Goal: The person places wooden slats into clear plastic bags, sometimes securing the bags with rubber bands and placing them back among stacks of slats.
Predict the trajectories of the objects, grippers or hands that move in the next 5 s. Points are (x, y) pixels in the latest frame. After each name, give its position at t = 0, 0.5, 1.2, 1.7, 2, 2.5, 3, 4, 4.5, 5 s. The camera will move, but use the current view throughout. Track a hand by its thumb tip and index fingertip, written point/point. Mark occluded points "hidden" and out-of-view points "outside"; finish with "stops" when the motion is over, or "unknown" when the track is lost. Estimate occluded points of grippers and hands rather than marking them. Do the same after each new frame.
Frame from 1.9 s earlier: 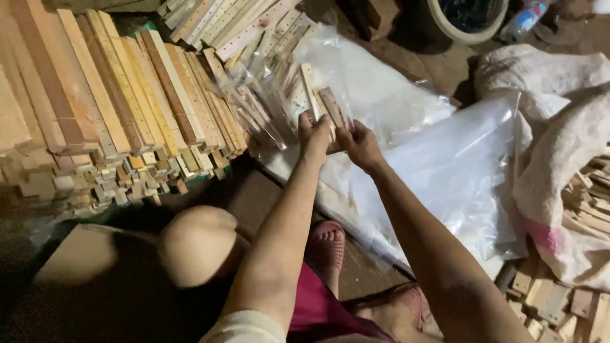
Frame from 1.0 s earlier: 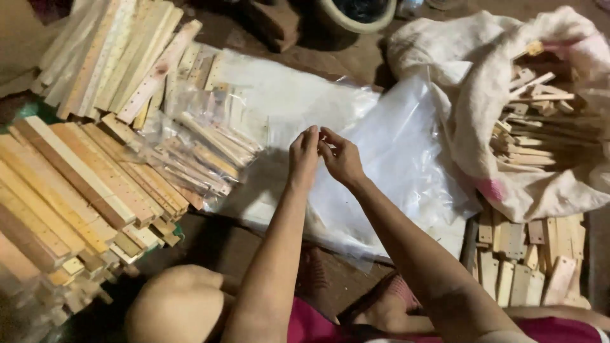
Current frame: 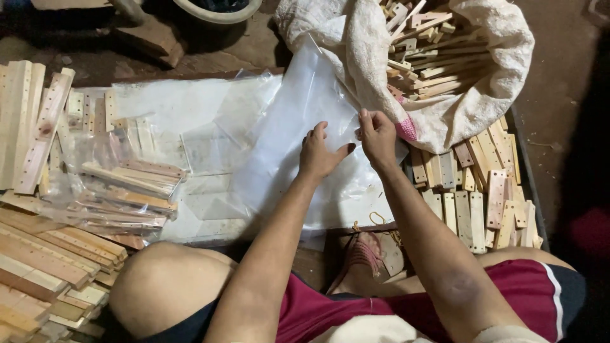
clear plastic bag: (353, 148) (378, 141) (352, 122) (371, 150) (382, 154) (400, 158) (419, 162) (421, 145) (430, 162) (418, 163)
short wooden slat with holes: hidden hidden hidden hidden hidden hidden hidden (499, 159) (476, 151) hidden
left hand: (350, 146)/(325, 125) (376, 116)/(382, 114) (334, 95)/(333, 90) (362, 136)/(362, 110) (378, 116)/(346, 91) (393, 128)/(393, 131) (417, 142)/(415, 138) (420, 136)/(421, 127) (435, 137)/(433, 139) (439, 132)/(436, 134)
right hand: (363, 111)/(358, 121) (423, 95)/(405, 111) (379, 159)/(380, 163) (417, 123)/(410, 106) (403, 126)/(404, 134) (430, 137)/(433, 149) (443, 144)/(446, 148) (536, 167)/(535, 168) (511, 145)/(515, 149) (422, 167)/(423, 164)

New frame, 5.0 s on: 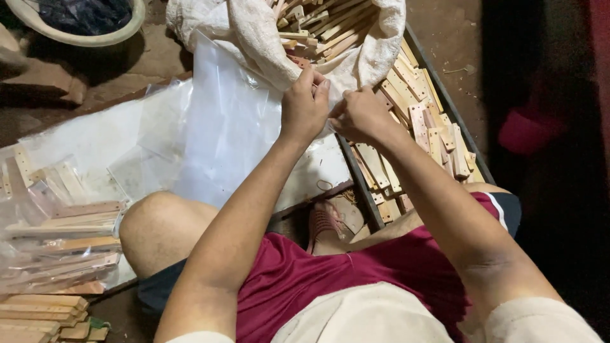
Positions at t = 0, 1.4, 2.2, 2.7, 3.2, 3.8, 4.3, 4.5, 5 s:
clear plastic bag: (326, 119) (327, 121) (320, 118) (292, 92) (285, 84) (297, 111) (298, 116) (296, 113) (302, 117)
long wooden slat with holes: hidden hidden hidden hidden hidden (348, 14) (322, 40) (304, 76) hidden
left hand: (327, 84)/(326, 86) (317, 89)/(318, 90) (316, 92)/(315, 93) (278, 71)/(279, 72) (271, 66)/(271, 69) (284, 67)/(285, 73) (285, 67)/(285, 72) (281, 62)/(281, 67) (295, 71)/(296, 75)
right hand: (333, 122)/(336, 119) (373, 78)/(377, 71) (329, 114)/(332, 90) (337, 67)/(339, 60) (325, 37)/(325, 36) outside (353, 19)/(359, 18) (316, 69)/(324, 66) (303, 78)/(308, 81)

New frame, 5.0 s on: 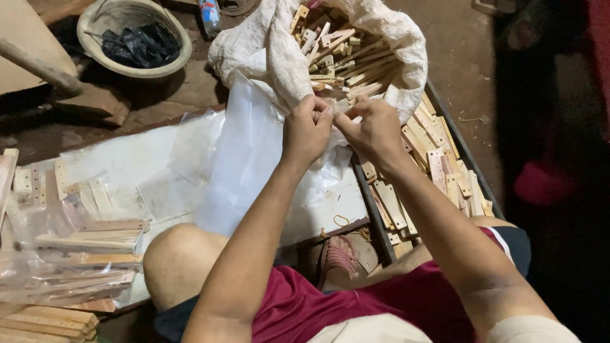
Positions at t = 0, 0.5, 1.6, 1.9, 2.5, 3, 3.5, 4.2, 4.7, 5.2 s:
clear plastic bag: (332, 152) (330, 152) (316, 127) (315, 129) (316, 130) (320, 124) (323, 132) (321, 139) (321, 174) (324, 162)
left hand: (330, 111)/(330, 115) (328, 112)/(326, 114) (310, 100)/(309, 102) (306, 101)/(305, 104) (306, 102)/(305, 105) (312, 100)/(312, 103) (312, 102)/(312, 105) (316, 108)/(313, 113) (324, 136)/(322, 137) (316, 152)/(315, 143)
right hand: (336, 118)/(340, 120) (343, 145)/(356, 149) (349, 96)/(347, 87) (379, 68)/(374, 71) (366, 96)/(367, 83) (359, 97)/(366, 94) (388, 69)/(389, 71) (409, 52)/(418, 60) (331, 157)/(337, 168) (343, 141)/(344, 139)

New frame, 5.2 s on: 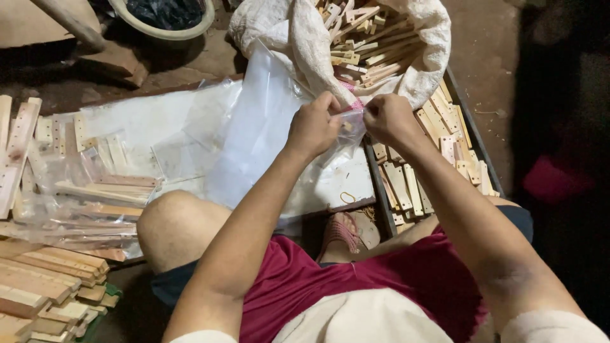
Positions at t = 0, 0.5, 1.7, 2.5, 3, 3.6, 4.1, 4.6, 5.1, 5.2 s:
clear plastic bag: (345, 133) (340, 109) (324, 98) (297, 96) (234, 98) (62, 210) (75, 200) (116, 185) stops
left hand: (339, 121)/(338, 112) (356, 134)/(325, 86) (298, 61)/(297, 64) (294, 61)/(285, 60) (255, 118)/(239, 111) (86, 219)/(82, 221) (84, 211)/(76, 208) (202, 104)/(209, 107) (285, 107)/(287, 108) (284, 108)/(286, 109)
right hand: (365, 115)/(365, 115) (363, 82)/(359, 83) (342, 102)/(340, 112) (309, 145)/(314, 148) (240, 146)/(253, 138) (108, 221)/(124, 216) (117, 201)/(113, 186) (279, 120)/(284, 107) (299, 145)/(317, 133) (308, 138)/(316, 140)

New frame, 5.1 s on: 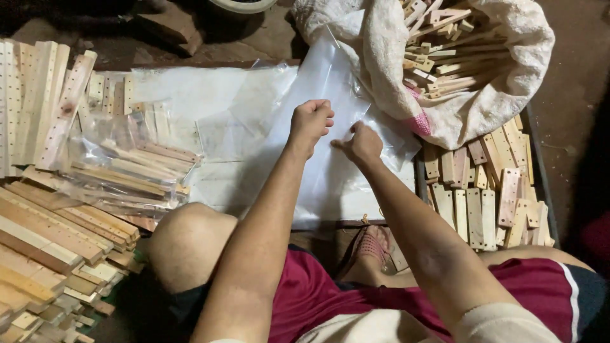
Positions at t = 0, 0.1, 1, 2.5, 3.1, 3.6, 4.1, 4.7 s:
clear plastic bag: (343, 162) (344, 162) (395, 121) (338, 98) (305, 94) (383, 150) (398, 141) (411, 137)
left hand: (328, 107)/(330, 107) (327, 107)/(329, 107) (382, 92)/(383, 98) (336, 74)/(329, 72) (258, 38)/(262, 39) (404, 142)/(393, 122) (388, 114)/(389, 106) (399, 106)/(401, 104)
right hand: (332, 145)/(353, 135) (343, 139)/(350, 142) (391, 119)/(410, 102) (359, 130)/(370, 113) (370, 151)/(367, 147) (399, 105)/(404, 127) (421, 121)/(424, 107) (451, 109)/(454, 110)

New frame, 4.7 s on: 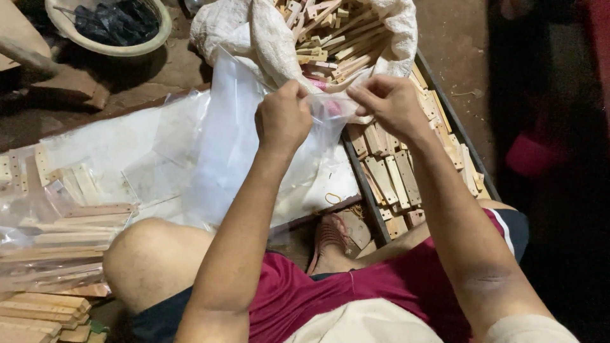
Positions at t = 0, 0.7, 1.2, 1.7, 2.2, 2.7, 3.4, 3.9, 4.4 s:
clear plastic bag: (322, 129) (318, 132) (316, 134) (313, 141) (317, 133) (320, 132) (326, 131) (326, 132) (323, 140)
short wooden slat with holes: hidden (375, 142) (409, 99) (347, 98) (329, 113) hidden hidden hidden hidden
short reddish wooden slat with holes: hidden (383, 140) (383, 140) (383, 140) (383, 140) (383, 140) (392, 132) (403, 95) hidden
left hand: (302, 104)/(304, 101) (305, 104)/(307, 103) (309, 102)/(308, 107) (300, 104)/(304, 108) (311, 97)/(311, 101) (305, 99)/(309, 104) (315, 105)/(315, 106) (318, 104)/(317, 110) (317, 102)/(318, 105)
right hand: (348, 93)/(353, 94) (375, 152)/(382, 145) (448, 100)/(445, 105) (386, 73)/(398, 83) (335, 111)/(344, 104) (361, 80)/(363, 88) (390, 147)/(396, 151) (446, 74)/(449, 72) (328, 135)/(337, 144)

